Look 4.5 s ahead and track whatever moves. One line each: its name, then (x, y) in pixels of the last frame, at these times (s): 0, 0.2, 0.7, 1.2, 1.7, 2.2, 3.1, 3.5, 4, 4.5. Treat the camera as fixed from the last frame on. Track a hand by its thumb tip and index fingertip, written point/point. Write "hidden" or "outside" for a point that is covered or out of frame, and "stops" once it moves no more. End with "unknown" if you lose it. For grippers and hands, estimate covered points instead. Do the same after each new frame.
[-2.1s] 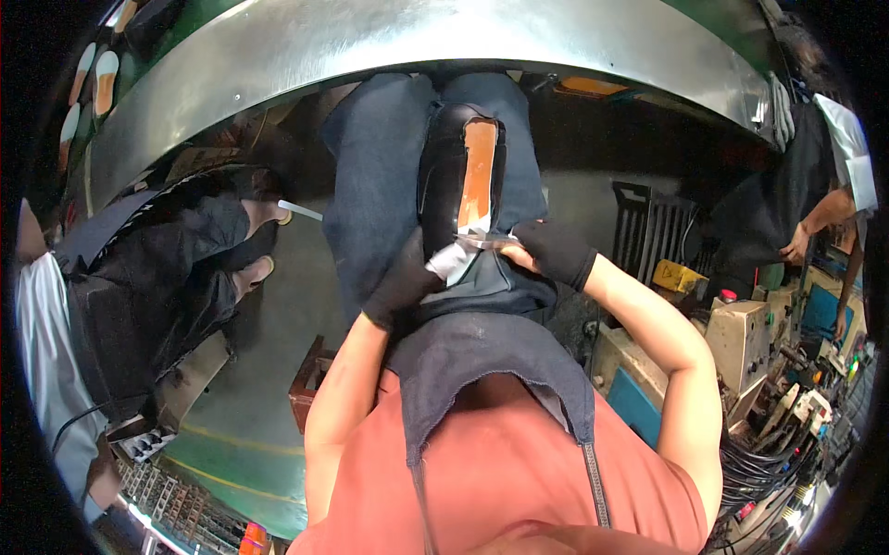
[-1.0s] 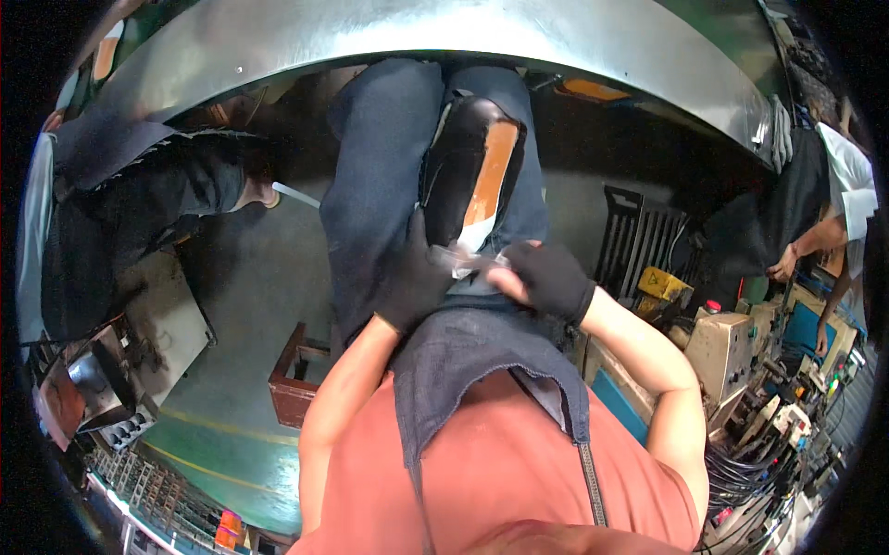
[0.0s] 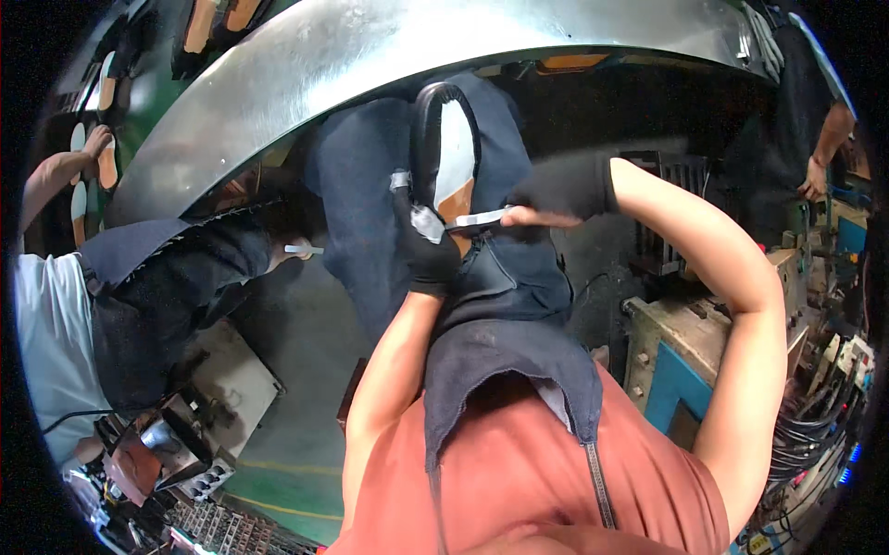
metal lasting pliers: (475, 219) (455, 275) (439, 276) (484, 220) (501, 167) (496, 162) (481, 222) (457, 212) (453, 194) (428, 204)
black shoe with tan and white insole: (447, 164) (419, 169) (438, 181) (429, 193) outside outside outside outside outside hidden
black shoe with tan and white insole: hidden hidden hidden hidden outside outside (414, 224) (400, 214) (398, 208) (400, 196)
left hand: (440, 212)/(413, 187) (421, 201)/(390, 181) (434, 192)/(415, 170) (457, 237)/(436, 191) outside outside (398, 159)/(403, 143) (336, 155)/(395, 153) (352, 145)/(399, 142) (348, 143)/(407, 142)
right hand: (511, 224)/(518, 222) (501, 283)/(513, 272) (489, 293)/(503, 272) (504, 244)/(512, 255) (513, 180)/(490, 217) (509, 171)/(489, 215) (510, 260)/(501, 293) (483, 234)/(486, 260) (479, 219)/(472, 233) (429, 240)/(426, 237)

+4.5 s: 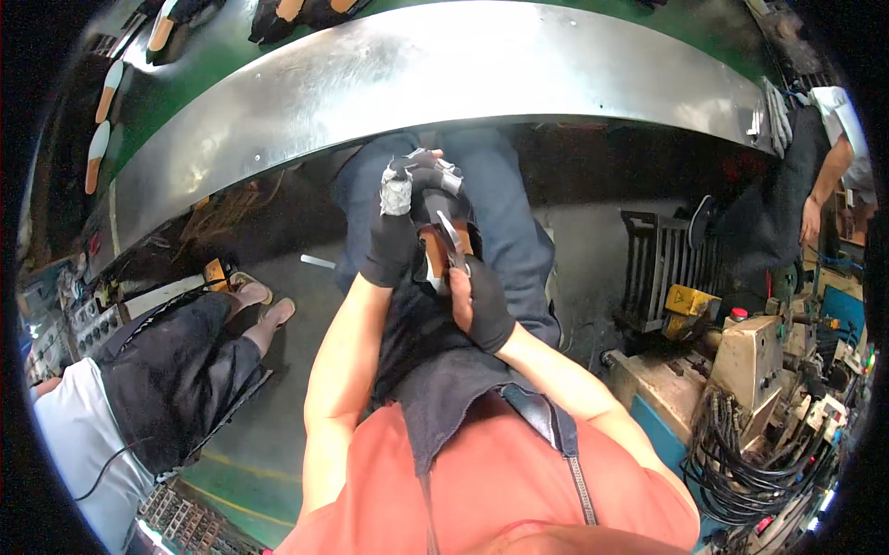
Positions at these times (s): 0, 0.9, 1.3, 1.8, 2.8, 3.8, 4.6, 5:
metal lasting pliers: (453, 243) (501, 218) (501, 219) (490, 250) (488, 294) (471, 282) (488, 285) (489, 272)
black shoe with tan and white insole: (443, 236) (464, 243) (467, 245) (470, 238) (473, 237) (476, 230) (493, 234) (448, 214)
left hand: (405, 176)/(453, 186) (448, 235)/(425, 208) (452, 266)/(433, 241) (438, 226)/(449, 206) (472, 298)/(462, 278) (474, 291)/(458, 270) (471, 296)/(451, 252) (457, 267)/(425, 238)
right hand: (449, 276)/(445, 272) (507, 260)/(505, 292) (515, 242)/(515, 257) (522, 265)/(539, 263) (514, 307)/(529, 298) (502, 292)/(515, 282) (520, 301)/(537, 298) (515, 288)/(530, 279)

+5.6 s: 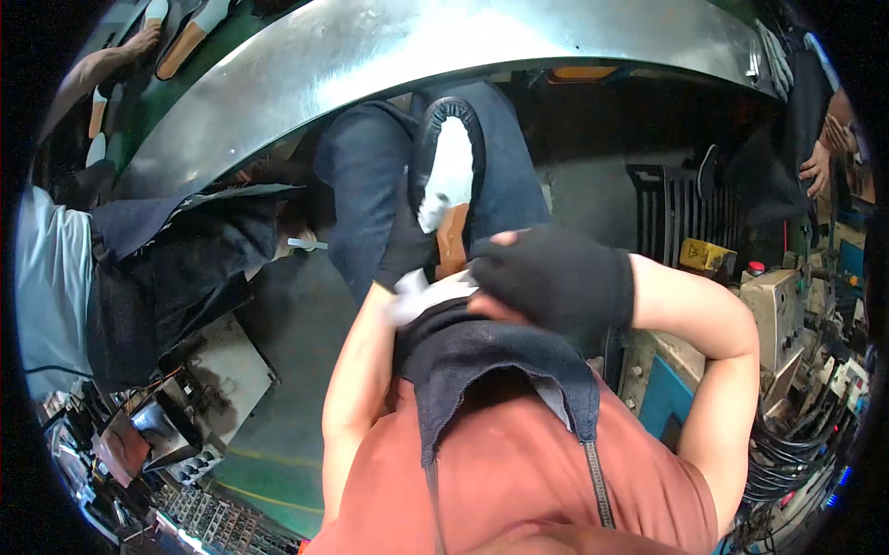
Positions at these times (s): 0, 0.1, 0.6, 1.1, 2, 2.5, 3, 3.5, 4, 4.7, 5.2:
metal lasting pliers: (435, 291) (423, 277) (430, 217) (517, 220) (517, 187) (487, 234) (440, 199) (432, 237) hidden hidden hidden
black shoe with tan and white insole: (449, 183) (450, 180) (456, 190) (441, 10) outside outside hidden hidden hidden hidden hidden
black shoe with tan and white insole: hidden hidden hidden outside (344, 129) (423, 202) (414, 192) (400, 214) (424, 274) stops
left hand: (441, 209)/(441, 186) (450, 215)/(458, 193) (465, 230)/(449, 193) (406, 12)/(428, 7) (278, 161)/(246, 119) (429, 159)/(434, 123) (397, 136)/(437, 134) (368, 204)/(430, 184) (455, 308)/(402, 250) (452, 337)/(394, 238) (372, 244)/(409, 215)
right hand: (492, 288)/(502, 267) (480, 268)/(489, 248) (487, 249)/(497, 236) (525, 235)/(512, 263) (526, 195)/(508, 225) (513, 271)/(501, 300) (458, 227)/(456, 254) (450, 271)/(456, 274) (488, 354)/(482, 328) (501, 329)/(499, 297) (484, 318)/(485, 283)

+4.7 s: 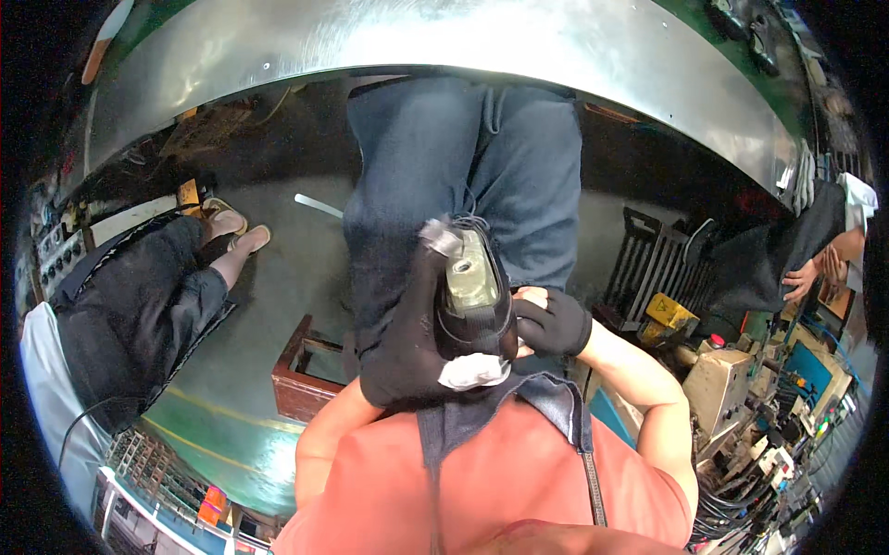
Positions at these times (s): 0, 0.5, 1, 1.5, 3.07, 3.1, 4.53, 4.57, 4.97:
metal lasting pliers: hidden hidden (520, 180) (515, 234) (439, 358) (425, 382) (530, 237) (523, 244) (542, 232)
black shoe with tan and white insole: (474, 294) (471, 290) (477, 226) (492, 215) (480, 208) (484, 209) (487, 171) (484, 168) (498, 185)
left hand: (493, 367)/(451, 242) (415, 238)/(455, 213) (459, 236)/(446, 203) (467, 188)/(463, 177) (467, 277)/(454, 248) (470, 278)/(460, 251) (478, 212)/(446, 170) (480, 211)/(446, 166) (461, 216)/(451, 183)
right hand: (509, 352)/(519, 323) (510, 344)/(520, 311) (541, 210)/(533, 232) (544, 248)/(555, 277) (491, 365)/(508, 342) (487, 361)/(503, 337) (553, 272)/(562, 269) (554, 274)/(563, 264) (571, 268)/(573, 269)

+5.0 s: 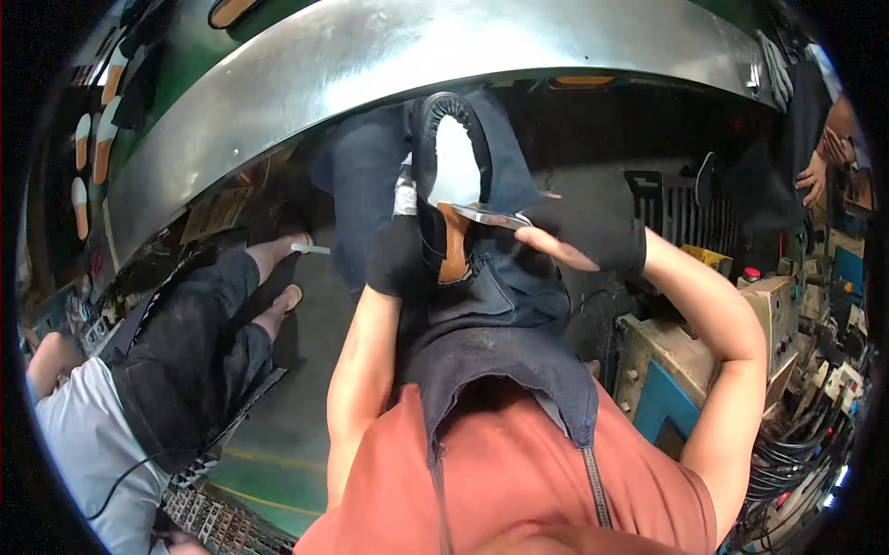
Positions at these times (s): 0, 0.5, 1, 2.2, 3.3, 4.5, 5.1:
metal lasting pliers: (486, 215) (510, 225) (494, 257) (506, 194) (524, 225) hidden hidden
black shoe with tan and white insole: (453, 187) (450, 197) (454, 205) outside outside hidden hidden
black shoe with tan and white insole: hidden hidden hidden outside (419, 257) (438, 290) (416, 267)
left hand: (432, 226)/(418, 200) (448, 202)/(408, 170) (449, 194)/(423, 173) outside (423, 207)/(418, 163) (501, 356)/(397, 256) (369, 238)/(406, 217)
right hand: (523, 238)/(534, 240) (548, 240)/(567, 234) (535, 294)/(555, 283) (514, 203)/(502, 238) (541, 259)/(524, 296) (505, 364)/(493, 342) (489, 335)/(483, 300)

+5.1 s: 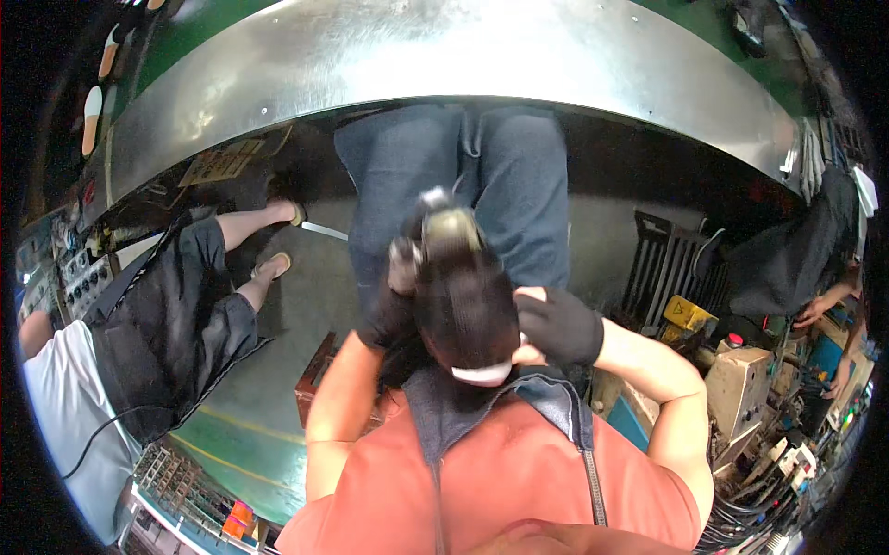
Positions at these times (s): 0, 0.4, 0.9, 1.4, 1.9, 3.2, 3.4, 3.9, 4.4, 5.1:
metal lasting pliers: hidden (518, 175) (512, 231) (507, 248) (498, 285) (468, 323) (494, 329) (543, 279) (520, 255) (507, 230)
black shoe with tan and white insole: (465, 294) (478, 225) (498, 221) (481, 227) (484, 208) (479, 210) (481, 227) (500, 216) (511, 203) (509, 208)
left hand: (406, 241)/(447, 226) (469, 239)/(451, 203) (477, 193)/(455, 165) (480, 280)/(464, 248) (471, 269)/(471, 253) (480, 304)/(462, 263) (469, 317)/(448, 274) (465, 249)/(463, 219) (472, 220)/(443, 182) (456, 189)/(485, 205)
right hand: (504, 363)/(506, 328) (535, 204)/(546, 232) (534, 240)/(553, 266) (528, 269)/(536, 268) (524, 291)/(533, 314) (498, 340)/(512, 321) (534, 345)/(544, 328) (568, 306)/(564, 309) (551, 277)/(560, 275) (541, 257)/(561, 252)

